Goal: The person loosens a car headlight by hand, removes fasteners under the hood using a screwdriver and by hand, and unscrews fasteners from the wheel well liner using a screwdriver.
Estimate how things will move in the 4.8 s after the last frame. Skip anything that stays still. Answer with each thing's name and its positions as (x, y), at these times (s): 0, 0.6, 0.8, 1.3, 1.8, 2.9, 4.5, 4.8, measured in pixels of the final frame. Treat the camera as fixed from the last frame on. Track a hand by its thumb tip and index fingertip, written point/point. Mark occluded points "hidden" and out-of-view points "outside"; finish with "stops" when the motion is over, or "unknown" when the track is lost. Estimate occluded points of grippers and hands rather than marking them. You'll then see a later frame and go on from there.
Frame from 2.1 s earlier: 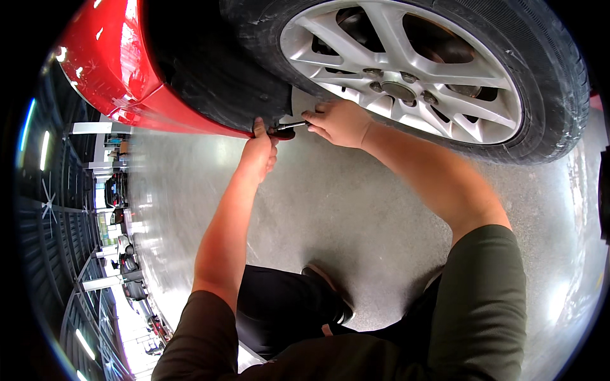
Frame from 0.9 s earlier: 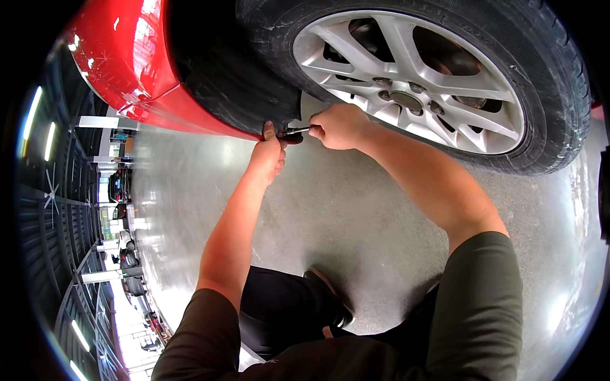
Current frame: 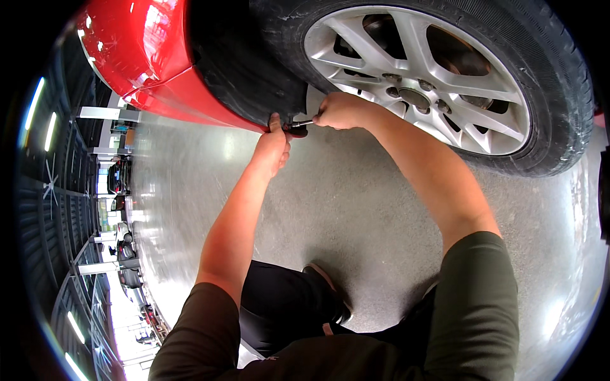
black-handled screwdriver: (312, 121) (336, 150) (333, 139) (331, 143) (319, 142) (333, 116) (278, 77) (263, 87)
small brass fastener: hidden (296, 171) (292, 161) (271, 152) hidden hidden hidden hidden
small dark screw: hidden (316, 118) (302, 112) (301, 125) (267, 132) (263, 104) hidden hidden
left hand: (274, 115)/(290, 141) (291, 154)/(303, 157) (289, 158)/(297, 153) (265, 135)/(277, 138) (256, 125)/(261, 133) (251, 104)/(259, 96) (163, 122)/(169, 130) (172, 119)/(175, 132)
right hand: (317, 121)/(332, 125) (338, 148)/(332, 156) (333, 138)/(328, 147) (332, 142)/(327, 150) (324, 146)/(325, 151) (359, 114)/(359, 112) (298, 76)/(289, 80) (287, 80)/(278, 89)

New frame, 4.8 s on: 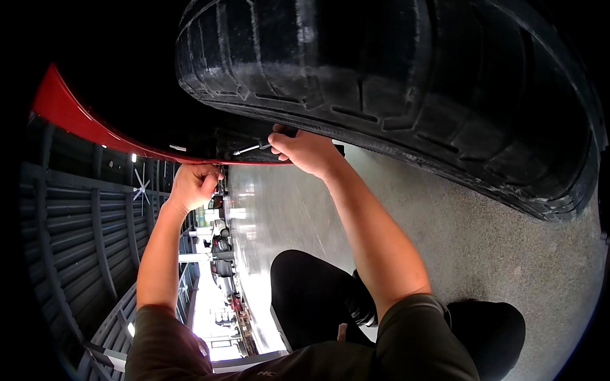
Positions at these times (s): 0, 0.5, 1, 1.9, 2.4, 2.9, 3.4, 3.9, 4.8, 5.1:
black-handled screwdriver: (260, 146) (258, 147) (263, 147) hidden hidden (243, 147) (252, 147) (258, 145) (255, 148) (253, 152)
right hand: (273, 138)/(277, 140) (263, 142)/(270, 141) (277, 135)/(280, 140) (283, 145)/(283, 150) (282, 150)/(281, 155) (262, 138)/(268, 145) (261, 138)/(269, 141) (270, 135)/(277, 126) (269, 146)/(271, 128) (267, 149)/(272, 129)

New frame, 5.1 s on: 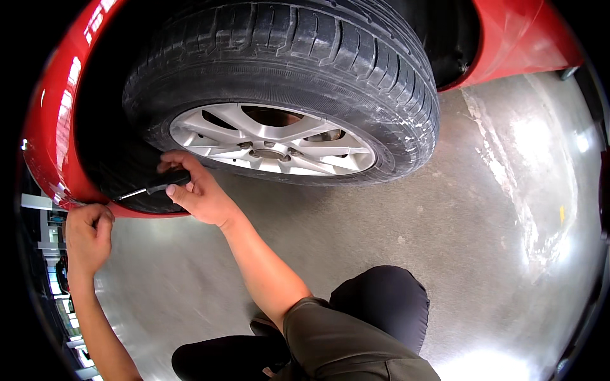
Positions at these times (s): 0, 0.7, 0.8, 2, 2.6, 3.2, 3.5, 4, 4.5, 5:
black-handled screwdriver: (148, 190) (144, 190) (145, 189) (150, 191) (152, 186) (159, 177) (162, 175) (161, 174) (161, 173) (169, 166)
small brass fastener: hidden hidden hidden hidden (166, 254) (192, 252) (192, 253) (193, 253) (194, 251) (201, 248)
small dark screw: hidden hidden hidden hidden (156, 264) (175, 269) (171, 272) (173, 272) (174, 271) (180, 269)
left hand: (101, 215)/(103, 220) (102, 211)/(104, 215) (102, 210)/(104, 214) (108, 214)/(110, 214) (126, 241)/(147, 235) (145, 253)/(170, 243) (143, 256)/(168, 244) (145, 255)/(171, 244) (151, 256)/(172, 242) (163, 256)/(176, 242)
right hand: (166, 182)/(165, 164) (161, 183)/(162, 169) (160, 183)/(160, 168) (163, 190)/(164, 169) (167, 177)/(170, 161) (169, 180)/(171, 168) (172, 169)/(174, 174) (169, 179)/(175, 172) (167, 172)/(175, 172) (181, 168)/(184, 164)

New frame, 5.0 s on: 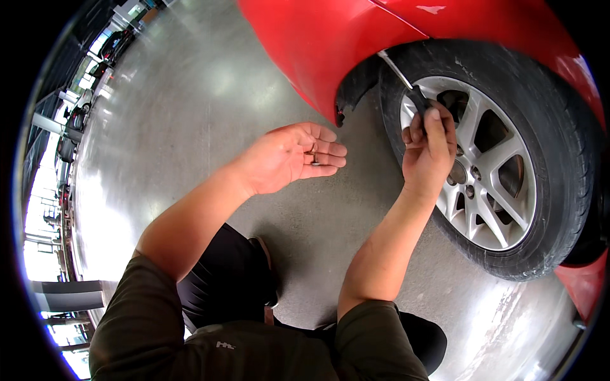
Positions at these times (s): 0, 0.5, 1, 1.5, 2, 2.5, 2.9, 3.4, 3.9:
black-handled screwdriver: (412, 89) (372, 192) (380, 262) (374, 260) (386, 277) (386, 277) hidden hidden hidden
small brass fastener: (312, 152) (344, 172) (345, 200) (346, 221) (346, 221) hidden hidden hidden hidden
small dark screw: (315, 163) (348, 177) (358, 208) (366, 232) hidden hidden hidden hidden hidden
small dark screw: (379, 52) (369, 161) (391, 239) (388, 240) hidden hidden hidden hidden hidden
left hand: (309, 132)/(335, 137) (357, 163)/(365, 167) (381, 211)/(372, 223) (367, 210)/(360, 217) (256, 345)/(265, 340) (423, 332)/(390, 334) (559, 346)/(554, 340) unknown
right hand: (433, 111)/(429, 108) (367, 210)/(370, 198) (368, 266)/(379, 266) (365, 262)/(375, 265) outside outside unknown

